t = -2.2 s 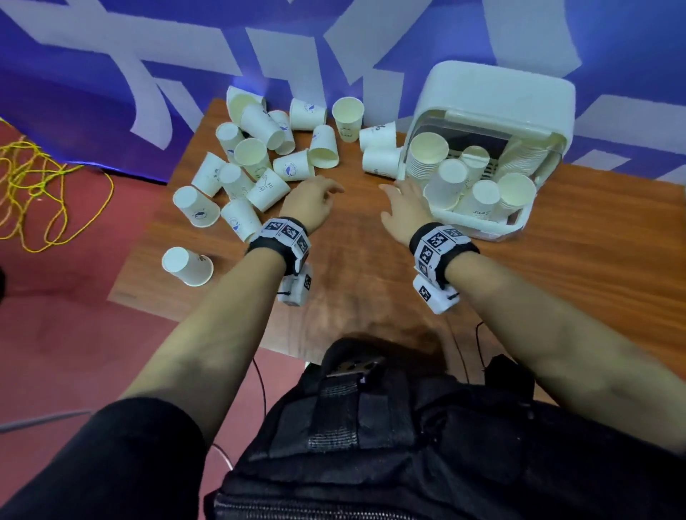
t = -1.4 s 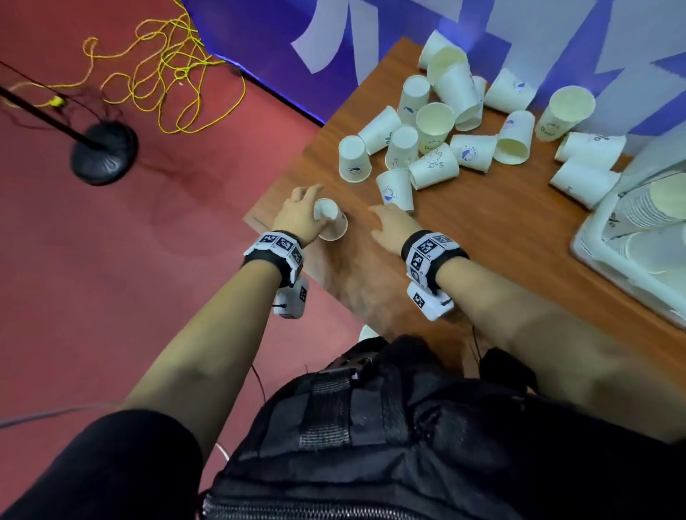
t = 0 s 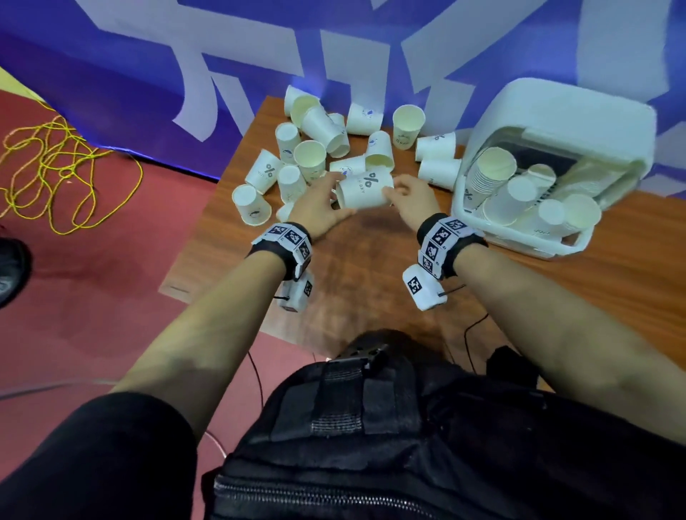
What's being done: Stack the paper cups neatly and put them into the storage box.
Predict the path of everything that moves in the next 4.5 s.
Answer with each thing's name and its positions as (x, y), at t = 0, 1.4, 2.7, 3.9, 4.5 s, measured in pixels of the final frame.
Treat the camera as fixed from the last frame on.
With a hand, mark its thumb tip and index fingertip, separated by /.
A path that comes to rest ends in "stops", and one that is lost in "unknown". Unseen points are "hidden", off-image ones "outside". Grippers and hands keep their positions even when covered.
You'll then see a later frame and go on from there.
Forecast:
white paper cup with percent sign: (364, 190) (522, 159) (503, 160) stops
left hand: (355, 211)/(345, 181) (500, 176)/(492, 149) (481, 179)/(484, 160) (416, 186)/(425, 172) (302, 192)/(304, 182)
right hand: (386, 189)/(387, 193) (520, 188)/(509, 183) (523, 181)/(509, 165) (482, 181)/(466, 175) (370, 198)/(360, 192)

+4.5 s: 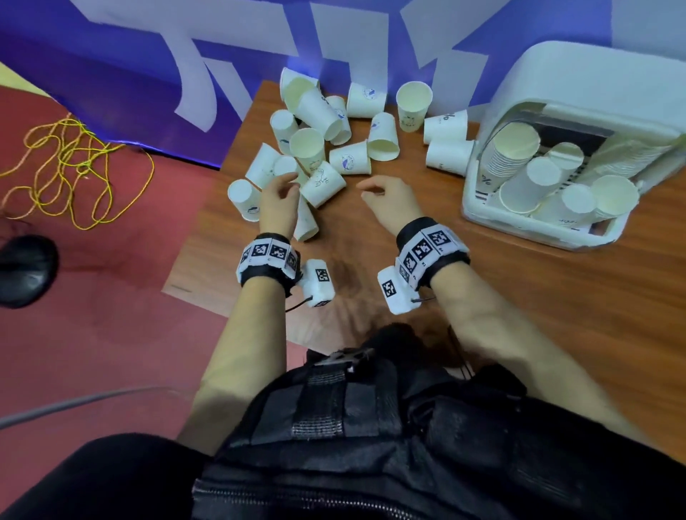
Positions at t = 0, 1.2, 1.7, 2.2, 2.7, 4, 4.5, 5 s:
white paper cup with blue logo: (304, 221) (300, 211) (375, 192) (484, 214) (622, 196) (612, 190) (601, 200) (609, 196)
left hand: (292, 187)/(295, 176) (290, 201)/(289, 202) (366, 182)/(370, 176) (491, 199)/(495, 193) (614, 198)/(618, 193) (600, 197)/(602, 197) (594, 201)/(600, 192) (594, 194)/(609, 190)
right hand: (364, 192)/(354, 186) (302, 218)/(315, 198) (368, 204)/(395, 166) (502, 211)/(507, 195) (642, 212)/(644, 212) (626, 212)/(630, 201) (615, 219)/(624, 204) (621, 214)/(627, 196)

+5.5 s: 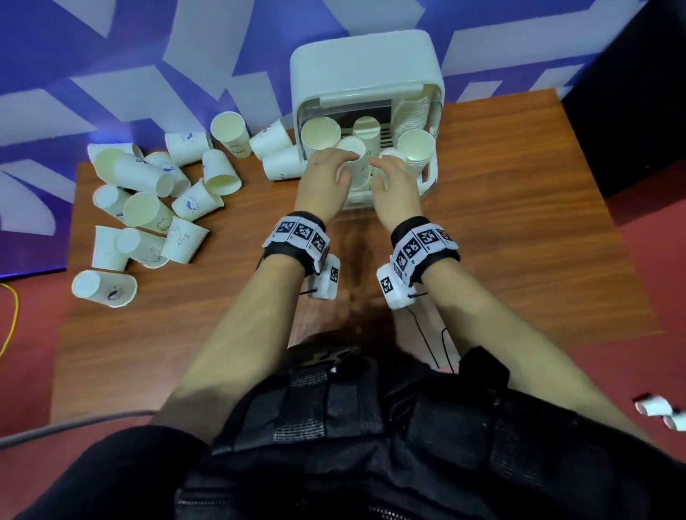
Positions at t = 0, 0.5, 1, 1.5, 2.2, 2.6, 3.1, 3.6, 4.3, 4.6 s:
white paper cup with line drawing: (141, 247) (141, 247) (141, 247) (142, 237) (129, 235) (107, 213) (197, 206) (306, 170) (377, 125) (376, 129)
white paper cup with cartoon cat: (183, 240) (183, 240) (183, 240) (165, 247) (174, 221) (185, 224) (259, 274) (329, 319) stops
left hand: (341, 170)/(352, 157) (219, 194)/(231, 181) (103, 236)/(107, 215) (129, 247)/(128, 223) (122, 229)/(109, 224) (87, 207)/(73, 202) (183, 201)/(169, 192) (304, 170)/(287, 151) (388, 136)/(369, 108) (381, 144)/(367, 115)
right hand: (377, 178)/(367, 164) (262, 196)/(254, 183) (149, 232)/(148, 216) (146, 240)/(145, 230) (130, 240)/(129, 214) (103, 231)/(117, 192) (195, 228)/(214, 190) (296, 195)/(316, 156) (382, 147)/(396, 110) (380, 151)/(389, 115)

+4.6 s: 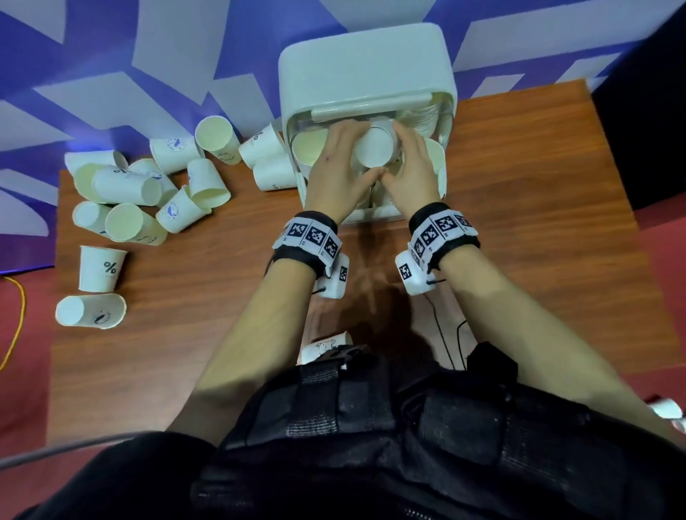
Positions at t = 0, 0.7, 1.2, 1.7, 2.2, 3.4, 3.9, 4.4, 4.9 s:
white paper cup with cartoon cat: (327, 347) (327, 347) (327, 347) (327, 347) (327, 347) (323, 342) (308, 306) (321, 215) (366, 151)
left hand: (381, 166)/(365, 132) (364, 164)/(359, 136) (363, 149)/(353, 125) (367, 147)/(358, 137) (364, 166)/(360, 146) (316, 362)/(308, 319) (311, 333)/(296, 295) (314, 242)/(296, 201) (354, 179)/(349, 137)
right hand: (381, 170)/(392, 128) (371, 159)/(386, 130) (377, 146)/(383, 125) (395, 160)/(384, 137) (384, 161)/(378, 139) (333, 335)/(320, 319) (322, 292)/(299, 276) (345, 217)/(343, 176) (388, 165)/(390, 127)

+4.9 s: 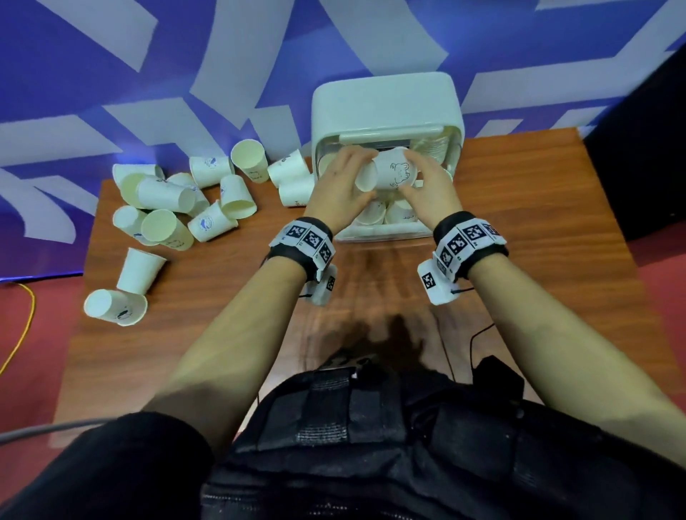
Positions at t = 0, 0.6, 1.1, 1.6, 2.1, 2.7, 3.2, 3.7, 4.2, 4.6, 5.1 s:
white paper cup with percent sign: (140, 271) (140, 271) (140, 271) (140, 271) (140, 271) (140, 271) (140, 271) (138, 265) (155, 264) (176, 267) (183, 245)
left hand: (374, 193)/(372, 157) (384, 183)/(387, 154) (389, 180)/(380, 149) (378, 183)/(376, 164) (386, 189)/(381, 176) (357, 208)/(360, 179) (227, 258)/(228, 236) (121, 290)/(111, 270) (140, 286)/(129, 261) (157, 288)/(148, 258) (168, 269)/(166, 245)
right hand: (404, 184)/(407, 152) (408, 181)/(408, 150) (395, 183)/(398, 155) (393, 175)/(401, 149) (396, 183)/(401, 161) (391, 199)/(399, 168) (266, 244)/(266, 207) (153, 284)/(157, 251) (152, 274)/(157, 252) (160, 266)/(163, 253) (169, 240)/(178, 245)

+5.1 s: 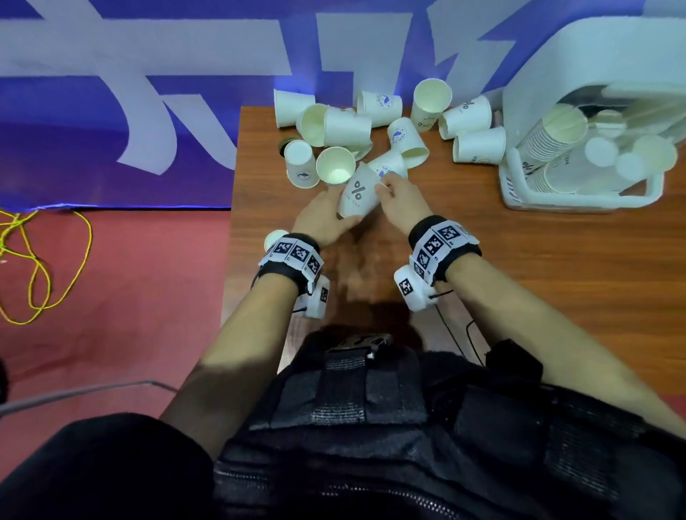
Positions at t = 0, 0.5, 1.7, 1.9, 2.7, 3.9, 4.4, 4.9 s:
white paper cup with percent sign: (360, 192) (440, 189) (594, 125) (590, 130) (584, 132) (569, 135) (584, 117) (584, 117)
left hand: (362, 217)/(349, 190) (449, 219)/(430, 198) (581, 150)/(561, 124) (572, 148)/(555, 134) (568, 155)/(571, 112) (551, 154)/(546, 125) (536, 169)/(532, 142) (432, 203)/(424, 181)
right hand: (380, 185)/(380, 192) (475, 192)/(466, 196) (608, 162)/(599, 149) (606, 166)/(594, 152) (588, 156)/(570, 154) (574, 155)/(559, 147) (580, 166)/(562, 147) (472, 212)/(455, 197)

